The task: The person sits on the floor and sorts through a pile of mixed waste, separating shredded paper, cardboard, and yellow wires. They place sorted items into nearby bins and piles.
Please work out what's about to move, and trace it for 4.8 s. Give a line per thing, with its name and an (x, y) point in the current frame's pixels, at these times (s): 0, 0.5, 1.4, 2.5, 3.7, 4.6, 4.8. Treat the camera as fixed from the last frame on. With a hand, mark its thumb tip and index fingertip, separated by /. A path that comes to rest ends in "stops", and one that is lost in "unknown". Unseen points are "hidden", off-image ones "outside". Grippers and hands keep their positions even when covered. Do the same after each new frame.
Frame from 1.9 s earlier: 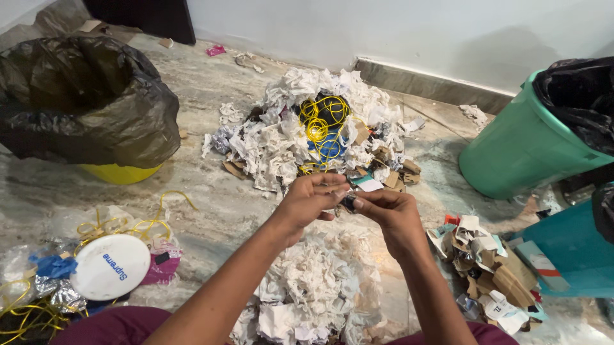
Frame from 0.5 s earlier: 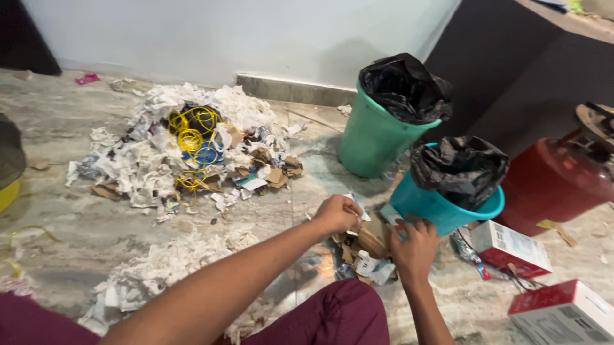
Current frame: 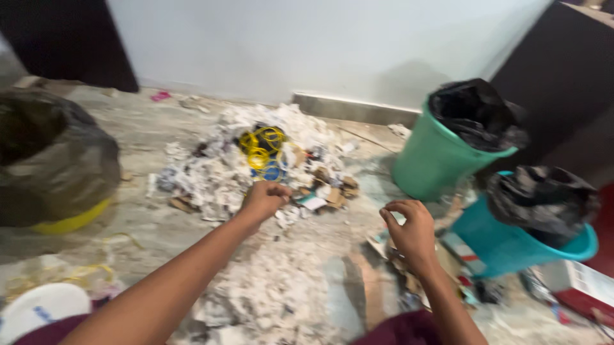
crumpled white paper scrap: hidden hidden (285, 157) (293, 182) (307, 179) (256, 288) hidden
left hand: (286, 200)/(289, 196) (228, 143)/(226, 140) (282, 164)/(276, 148) (292, 178)/(298, 165) (300, 178)/(306, 174) (241, 288)/(250, 285) (250, 281)/(255, 273)
right hand: (383, 212)/(387, 208) (254, 131)/(256, 110) (297, 165)/(295, 151) (298, 188)/(296, 173) (310, 187)/(313, 174) (261, 299)/(260, 296) (263, 294)/(256, 287)

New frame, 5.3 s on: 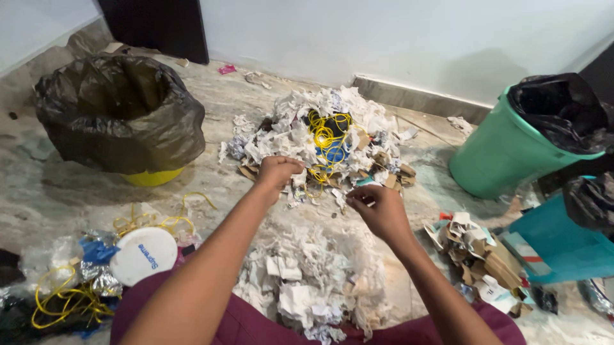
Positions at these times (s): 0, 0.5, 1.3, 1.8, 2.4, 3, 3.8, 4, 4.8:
length of yellow wire: (321, 175) (312, 166) (315, 143) (308, 139) (309, 144) (360, 151) (365, 170) (361, 175) (372, 167)
left hand: (301, 170)/(302, 166) (311, 169)/(308, 162) (306, 138)/(311, 133) (291, 127)/(294, 119) (292, 130)/(293, 124) (282, 135)/(281, 137) (355, 158)/(360, 155) (346, 159)/(349, 152) (289, 136)/(287, 127)
right hand: (349, 201)/(349, 194) (313, 168)/(317, 161) (321, 152)/(321, 136) (330, 162)/(334, 143) (338, 164)/(324, 163) (444, 172)/(435, 173) (373, 174)/(370, 165) (377, 176)/(377, 173) (476, 164)/(478, 155)

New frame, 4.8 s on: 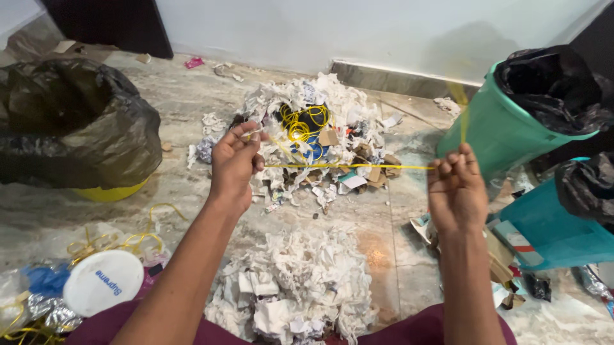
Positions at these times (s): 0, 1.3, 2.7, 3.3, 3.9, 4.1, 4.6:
length of yellow wire: (350, 167) (338, 173) (320, 175) (368, 163) (371, 175) (388, 187) (350, 191)
left hand: (258, 138)/(256, 128) (315, 163)/(316, 165) (299, 146)/(299, 148) (352, 162)/(357, 160) (353, 163)/(346, 171) (363, 171)/(363, 175) (332, 155)/(329, 160)
right hand: (461, 156)/(463, 146) (362, 179)/(364, 176) (331, 201)/(324, 203) (371, 175)/(368, 170) (377, 188)/(372, 184) (385, 197)/(375, 196) (351, 207)/(344, 200)

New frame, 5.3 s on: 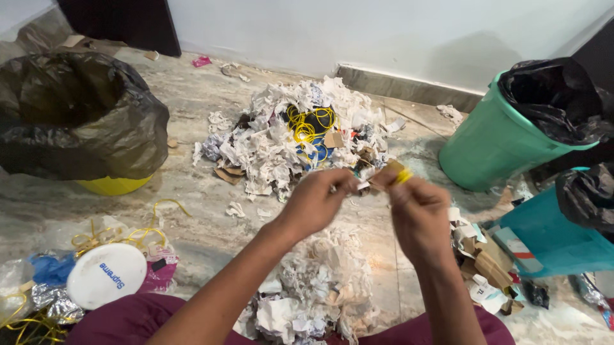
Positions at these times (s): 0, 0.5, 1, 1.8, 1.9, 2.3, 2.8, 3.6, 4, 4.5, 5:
length of yellow wire: (402, 176) (353, 198) (369, 188) (348, 184) (349, 185) (359, 178) (222, 193) (97, 228) (33, 245) stops
left hand: (352, 182)/(355, 182) (360, 179)/(358, 181) (355, 176)/(364, 188) (334, 180)/(343, 175) (334, 183)/(344, 176) (354, 167)/(353, 176) (220, 178)/(221, 185) (98, 262)/(56, 238) (255, 181)/(247, 165) (252, 174)/(253, 170) (278, 153)/(278, 148)
right hand: (388, 191)/(378, 184) (362, 203)/(353, 213) (376, 191)/(357, 189) (346, 197)/(341, 186) (347, 200)/(344, 190) (369, 180)/(367, 169) (233, 198)/(233, 191) (197, 216)/(185, 210) (250, 199)/(245, 183) (275, 187)/(274, 189) (282, 157)/(280, 151)

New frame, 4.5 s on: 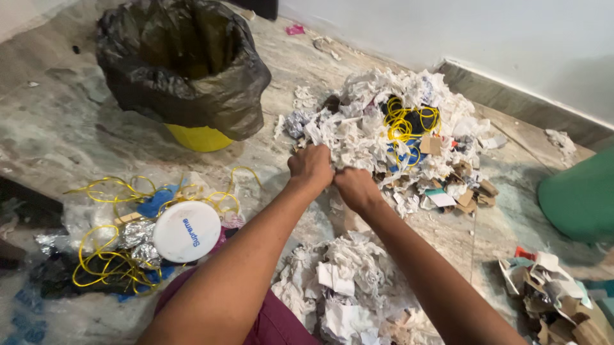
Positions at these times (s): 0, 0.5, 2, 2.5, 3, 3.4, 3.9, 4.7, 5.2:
crumpled white paper scrap: hidden hidden hidden (352, 158) (392, 169) (428, 194) (372, 272) hidden hidden
crumpled white paper scrap: hidden hidden hidden hidden hidden hidden hidden (355, 191) (425, 182)
left hand: (324, 165)/(324, 161) (360, 150)/(360, 145) (345, 174)/(341, 171) (343, 156)/(340, 153) (388, 165)/(392, 159) (416, 200)/(420, 191) (363, 244)/(365, 233) (351, 191)/(350, 186) (412, 178)/(420, 179)
right hand: (342, 183)/(339, 185) (365, 156)/(364, 149) (371, 187)/(355, 168) (369, 162)/(360, 153) (406, 174)/(403, 158) (435, 209)/(435, 189) (392, 290)/(383, 281) (366, 198)/(355, 196) (433, 188)/(431, 175)

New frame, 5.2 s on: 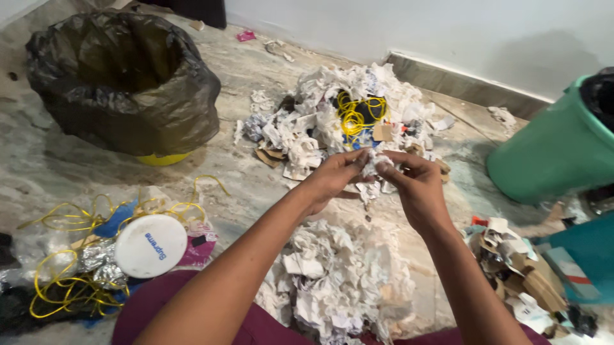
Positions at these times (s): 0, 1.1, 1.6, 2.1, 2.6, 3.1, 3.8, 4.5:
crumpled white paper scrap: hidden hidden hidden (302, 141) (341, 139) (364, 236) (343, 250) hidden
left hand: (364, 161)/(373, 161) (328, 234)/(329, 233) (300, 159)/(295, 154) (292, 142)/(293, 139) (326, 134)/(328, 124) (353, 230)/(364, 221) (326, 247)/(325, 248) (271, 138)/(272, 135)
right hand: (382, 167)/(379, 156) (364, 264)/(362, 252) (333, 191)/(330, 183) (303, 163)/(303, 159) (350, 149)/(344, 135) (375, 239)/(379, 232) (361, 268)/(356, 258) (304, 158)/(293, 144)

